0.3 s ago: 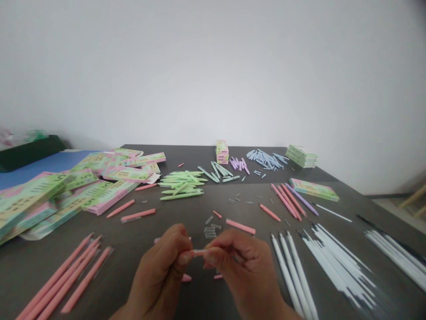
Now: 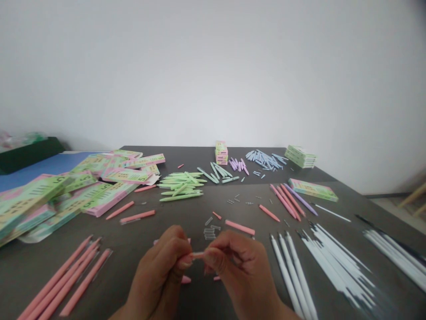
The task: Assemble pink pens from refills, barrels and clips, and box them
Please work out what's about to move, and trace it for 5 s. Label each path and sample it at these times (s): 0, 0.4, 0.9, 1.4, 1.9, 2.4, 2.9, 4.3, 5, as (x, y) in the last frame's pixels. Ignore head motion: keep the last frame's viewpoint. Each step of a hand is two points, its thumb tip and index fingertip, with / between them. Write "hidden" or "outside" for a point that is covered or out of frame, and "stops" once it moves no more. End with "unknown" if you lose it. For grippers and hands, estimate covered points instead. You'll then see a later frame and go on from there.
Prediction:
small pink pen clicker: (198, 255) (199, 257) (201, 257) (201, 257) (200, 252) (199, 245) (205, 243) (214, 231) (211, 238)
pink upper pen barrel with clear clip: (172, 242) (172, 242) (172, 242) (172, 242) (172, 242) (172, 242) hidden (184, 240) (196, 261)
left hand: (189, 255)/(192, 269) (191, 258)/(192, 270) (188, 260)/(195, 269) (191, 261)/(200, 264) (189, 256)/(200, 254) (197, 246)/(203, 248) (195, 250)/(217, 237) (189, 239)/(192, 232) (205, 265)/(209, 246)
right hand: (204, 251)/(204, 268) (206, 251)/(208, 275) (207, 247)/(210, 277) (210, 245)/(213, 279) (209, 242)/(214, 281) (200, 244)/(196, 259) (204, 252)/(196, 234) (218, 222)/(219, 223) (217, 228)/(215, 227)

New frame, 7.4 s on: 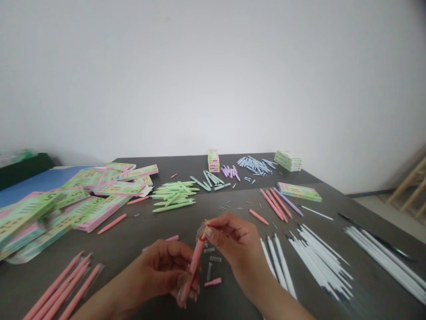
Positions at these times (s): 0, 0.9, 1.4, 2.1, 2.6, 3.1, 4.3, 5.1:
coral upper pen barrel with clear clip: (193, 267) (194, 243) (191, 247) (188, 248) (190, 247) (192, 247) (195, 259) (190, 254)
white pen refill: hidden hidden hidden hidden hidden (297, 238) (205, 235) (200, 229)
left hand: (195, 278)/(199, 276) (197, 255)/(201, 250) (202, 256)/(200, 255) (198, 251)/(197, 252) unknown
right hand: (206, 231)/(206, 230) (220, 226)/(210, 213) (255, 242)/(249, 240) (276, 208)/(279, 205) (299, 241)/(298, 239) (292, 237)/(291, 243) (213, 234)/(207, 237) (218, 229)/(218, 214)

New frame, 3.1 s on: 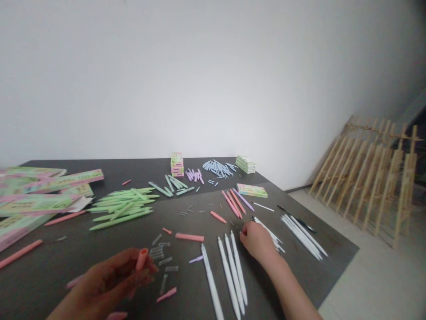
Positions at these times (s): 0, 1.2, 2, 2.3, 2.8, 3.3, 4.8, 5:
coral upper pen barrel with clear clip: (140, 267) (141, 280) (136, 275) stops
white pen refill: (248, 234) (155, 249) (151, 244) (151, 243) (151, 245) (154, 252) (156, 254) (154, 248)
tiny metal spring: hidden hidden hidden hidden (181, 218) (170, 226) (163, 240) (160, 237)
left hand: (149, 267)/(150, 271) (152, 282)/(163, 273) (151, 267)/(153, 249) (152, 268)/(155, 250) (149, 265)/(154, 249) (154, 274)/(164, 265) (152, 272)/(166, 252) (148, 272)/(159, 251)
right hand: (244, 234)/(243, 239) (164, 246)/(157, 251) (176, 239)/(177, 223) (191, 218)/(184, 213) (177, 217)/(178, 211) (182, 222)/(170, 228) (166, 243)/(157, 241) (173, 239)/(165, 215)

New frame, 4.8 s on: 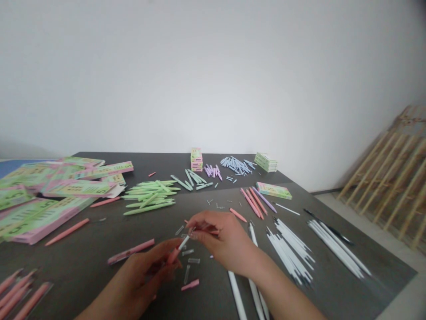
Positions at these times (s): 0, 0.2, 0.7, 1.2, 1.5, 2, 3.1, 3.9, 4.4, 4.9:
coral upper pen barrel with clear clip: (169, 263) (167, 260) (146, 237) (119, 227) (92, 220) (1, 223) (83, 239) (164, 267) (163, 269) (151, 254)
coral tapered lower pen barrel: (68, 232) (68, 232) (68, 232) (68, 232) (68, 232) (68, 232) hidden (203, 205) (192, 219) (181, 239)
white pen refill: (183, 244) (180, 238) (155, 212) (122, 194) (88, 188) outside (97, 202) (176, 243) (175, 245) hidden
tiny metal spring: (190, 231) (186, 228) (158, 201) (123, 181) (86, 177) outside (103, 187) (182, 230) hidden hidden
left hand: (180, 260)/(191, 243) (177, 259)/(184, 241) (154, 238)/(155, 220) (131, 218)/(129, 202) (102, 211)/(99, 194) (27, 211)/(23, 192) (100, 230)/(109, 208) (177, 276)/(181, 254) (177, 274)/(182, 255) (160, 254)/(174, 242)
right hand: (193, 235)/(185, 231) (199, 231)/(191, 207) (213, 235)/(208, 241) (147, 294)/(143, 284) (159, 277)/(147, 274) (147, 254)/(148, 263) unknown

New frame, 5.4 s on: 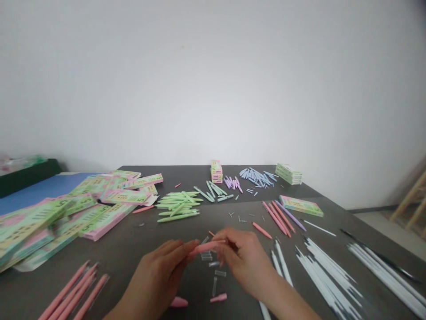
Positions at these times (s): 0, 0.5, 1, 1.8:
coral upper pen barrel with clear clip: (186, 254) (184, 253) (186, 256) (172, 232)
coral tapered lower pen barrel: (210, 246) (207, 246) (207, 250) (196, 253)
left hand: (189, 256)/(200, 246) (184, 255)/(199, 244) (184, 266)/(197, 252) (170, 232)/(172, 210)
right hand: (215, 242)/(212, 250) (213, 243)/(211, 250) (214, 243)/(210, 258) (199, 246)/(198, 270)

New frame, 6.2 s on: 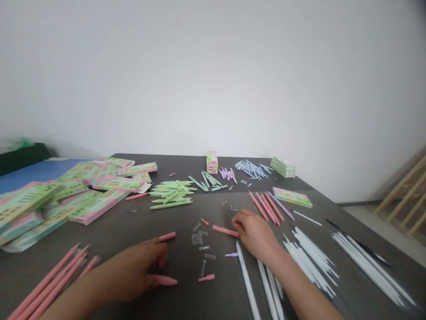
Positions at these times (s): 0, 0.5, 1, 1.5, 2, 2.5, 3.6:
pink tapered lower pen barrel: hidden hidden (177, 255) (154, 229) (164, 255) (175, 281) (174, 279)
right hand: (238, 224)/(233, 229) (296, 199)/(291, 201) (275, 196)/(271, 196) (245, 213)/(239, 214) (236, 225)/(232, 229) (230, 234)/(227, 234) (235, 238)/(232, 244)

